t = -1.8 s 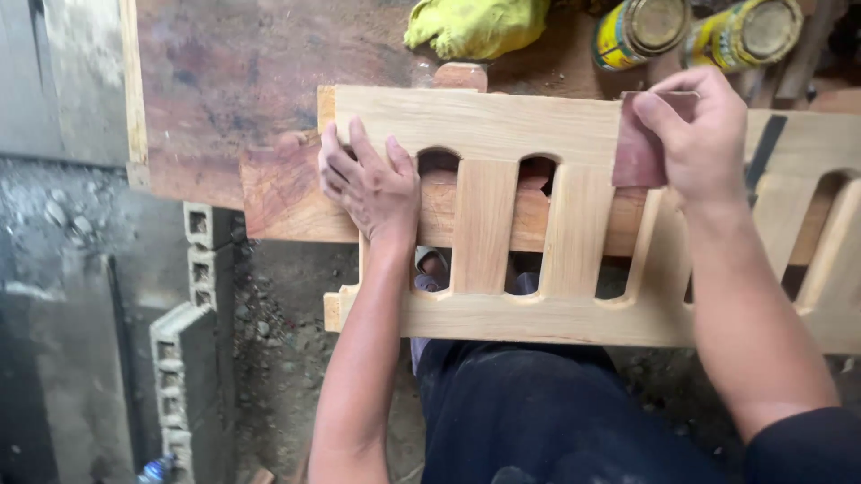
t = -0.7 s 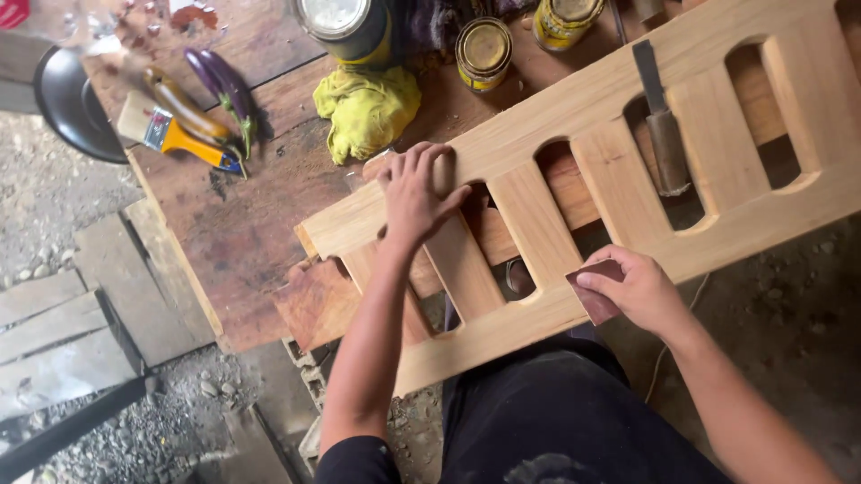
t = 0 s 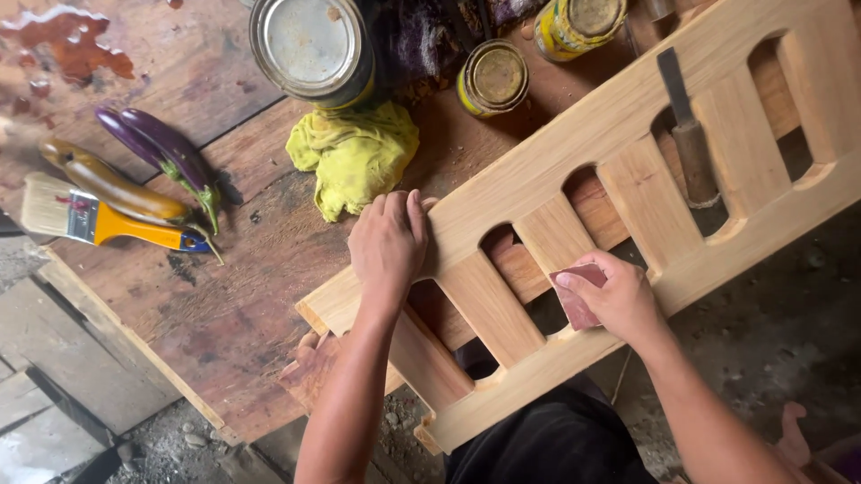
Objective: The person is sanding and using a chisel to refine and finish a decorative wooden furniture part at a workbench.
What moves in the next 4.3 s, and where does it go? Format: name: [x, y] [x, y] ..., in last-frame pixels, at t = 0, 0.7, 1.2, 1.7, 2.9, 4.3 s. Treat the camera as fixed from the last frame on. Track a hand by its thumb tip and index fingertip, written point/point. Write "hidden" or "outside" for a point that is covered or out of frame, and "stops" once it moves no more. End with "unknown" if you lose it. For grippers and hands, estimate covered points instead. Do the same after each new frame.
reddish-brown sandpaper piece: [579, 296] [580, 253] [536, 239] [532, 243] [649, 245] [649, 245]
wooden-handled chisel: [689, 130] [689, 130] [689, 130] [689, 130] [701, 134] [586, 281]
left hand: [415, 190]/[405, 202] [414, 186]/[405, 201] [413, 189]/[403, 207] [413, 194]/[403, 210] [407, 211]/[401, 222] [534, 286]/[531, 238]
right hand: [560, 277]/[571, 269] [552, 248]/[565, 247] [515, 223]/[532, 218] [506, 226]/[518, 223] [693, 162]/[711, 134] [593, 300]/[574, 243]

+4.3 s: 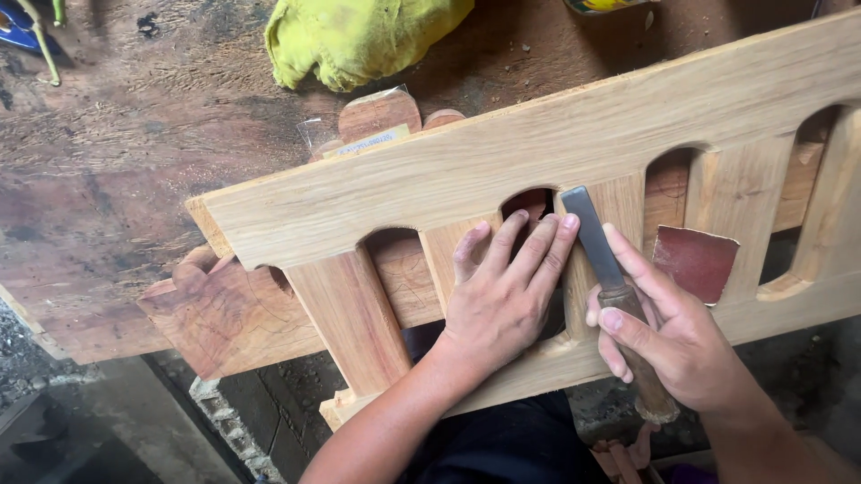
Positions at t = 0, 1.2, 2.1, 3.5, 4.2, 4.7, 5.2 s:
wooden-handled chisel: [616, 296] [624, 291] [620, 289] [623, 283] [634, 270] [651, 312] [604, 297]
left hand: [542, 276]/[568, 215] [536, 278]/[555, 217] [538, 271]/[554, 213] [534, 270]/[556, 210] [534, 263]/[552, 204] [529, 262]/[532, 198] [526, 272]/[546, 217]
right hand: [609, 317]/[608, 232] [617, 326]/[601, 241] [611, 326]/[599, 242] [617, 318]/[597, 238] [631, 308]/[602, 230] [641, 360]/[616, 273] [592, 326]/[586, 240]

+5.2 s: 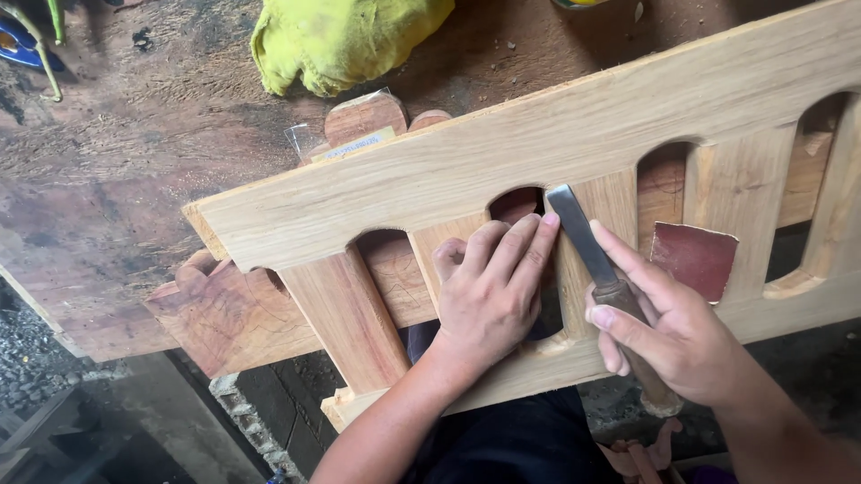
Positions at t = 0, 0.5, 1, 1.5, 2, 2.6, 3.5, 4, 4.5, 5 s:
reddish-brown sandpaper piece: [694, 259] [694, 259] [694, 259] [694, 259] [694, 259] [694, 259] [694, 259] [694, 259] [641, 278] [564, 371]
wooden-handled chisel: [611, 290] [607, 288] [618, 279] [606, 298] [595, 296] [604, 290] [837, 175] [842, 182] [825, 177] [825, 177]
left hand: [532, 266]/[549, 210] [532, 265]/[547, 207] [533, 268]/[548, 207] [523, 270]/[530, 220] [531, 270]/[551, 216] [527, 274]/[542, 220] [480, 349]/[494, 329] [381, 384]/[381, 368] [250, 274]/[213, 251] [223, 222]/[186, 196]
right hand: [600, 320]/[593, 234] [597, 318]/[593, 232] [611, 314]/[595, 226] [590, 330]/[587, 241] [584, 323]/[589, 237] [594, 318]/[578, 235] [783, 166]/outside [801, 166]/outside [640, 295]/[676, 271] [547, 418]/[558, 443]

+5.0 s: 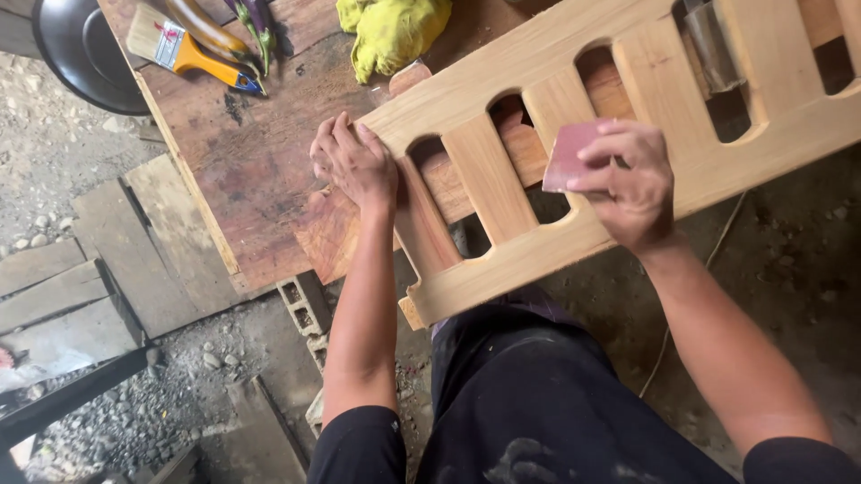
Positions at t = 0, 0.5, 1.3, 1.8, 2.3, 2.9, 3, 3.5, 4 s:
reddish-brown sandpaper piece: [574, 156] [504, 215] [547, 120] [557, 118] [559, 108] [571, 121] [563, 106] [579, 132] [567, 112]
left hand: [365, 129]/[347, 119] [484, 215]/[484, 209] [376, 113]/[371, 118] [381, 103]/[378, 113] [381, 103]/[380, 111] [385, 104]/[383, 110] stops
right hand: [570, 189]/[577, 187] [543, 210]/[549, 193] [521, 91]/[537, 85] [525, 92]/[543, 83] [530, 92]/[548, 82] [538, 85]/[556, 78] [536, 83]/[553, 77] [552, 99]/[568, 95] [539, 82]/[558, 77]

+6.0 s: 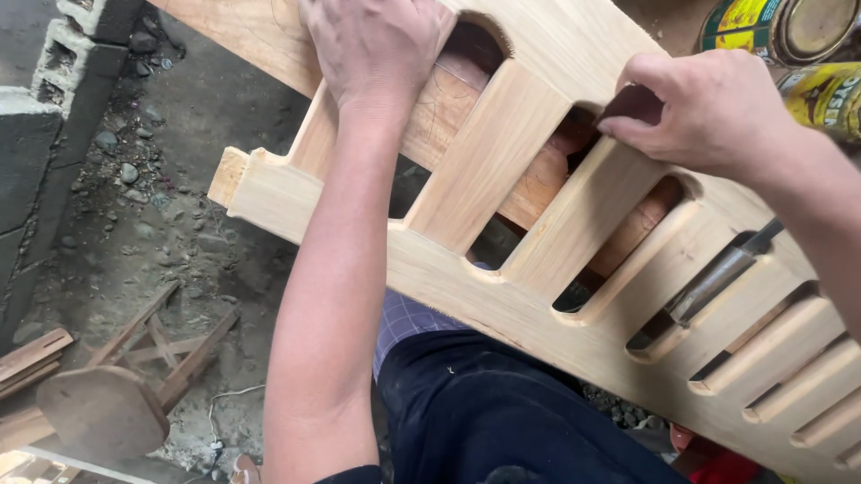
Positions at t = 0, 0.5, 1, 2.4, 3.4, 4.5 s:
reddish-brown sandpaper piece: [631, 108] [631, 101] [660, 116] [641, 113] [608, 107] [634, 82]
right hand: [610, 128]/[640, 98] [610, 122]/[637, 100] [622, 135]/[648, 108] [601, 119]/[631, 104] [586, 121]/[613, 101] [619, 89]/[661, 70]

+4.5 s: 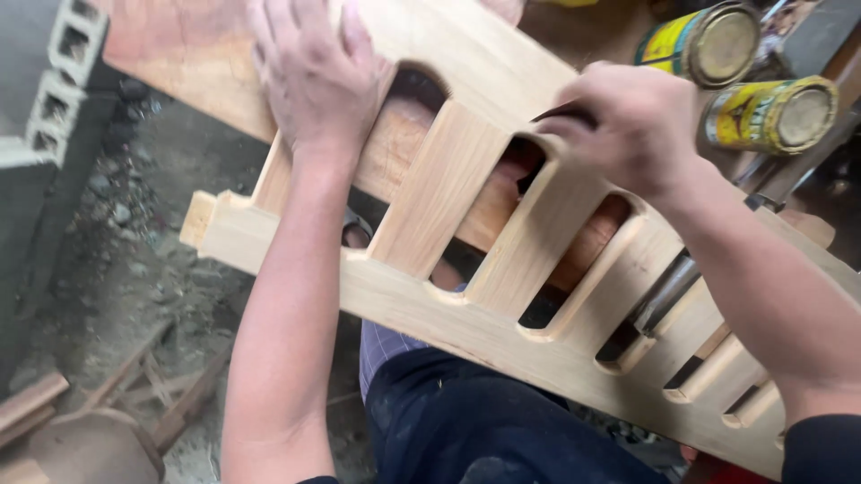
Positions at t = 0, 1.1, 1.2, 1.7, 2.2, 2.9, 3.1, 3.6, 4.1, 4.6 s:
reddish-brown sandpaper piece: [568, 116] [604, 302] stops
wooden-handled chisel: [682, 273] [715, 307] [697, 306] [581, 268] [567, 258] [567, 253] [569, 252] [566, 255] [567, 256] [576, 313]
left hand: [346, 13]/[316, 7] [572, 229]/[573, 180] [571, 226]/[574, 175] [535, 229]/[548, 183] [530, 231]/[549, 181] [529, 225]/[545, 176] [527, 226]/[542, 179] [526, 228]/[544, 187] [528, 226]/[544, 183] [526, 219]/[527, 167]
right hand: [551, 124]/[585, 107] [706, 324]/[728, 279] [697, 317]/[701, 270] [594, 277]/[573, 226] [576, 267]/[569, 218] [575, 265]/[564, 218] [577, 268]/[566, 218] [576, 267]/[563, 221] [576, 270]/[564, 223] [577, 346]/[562, 283]

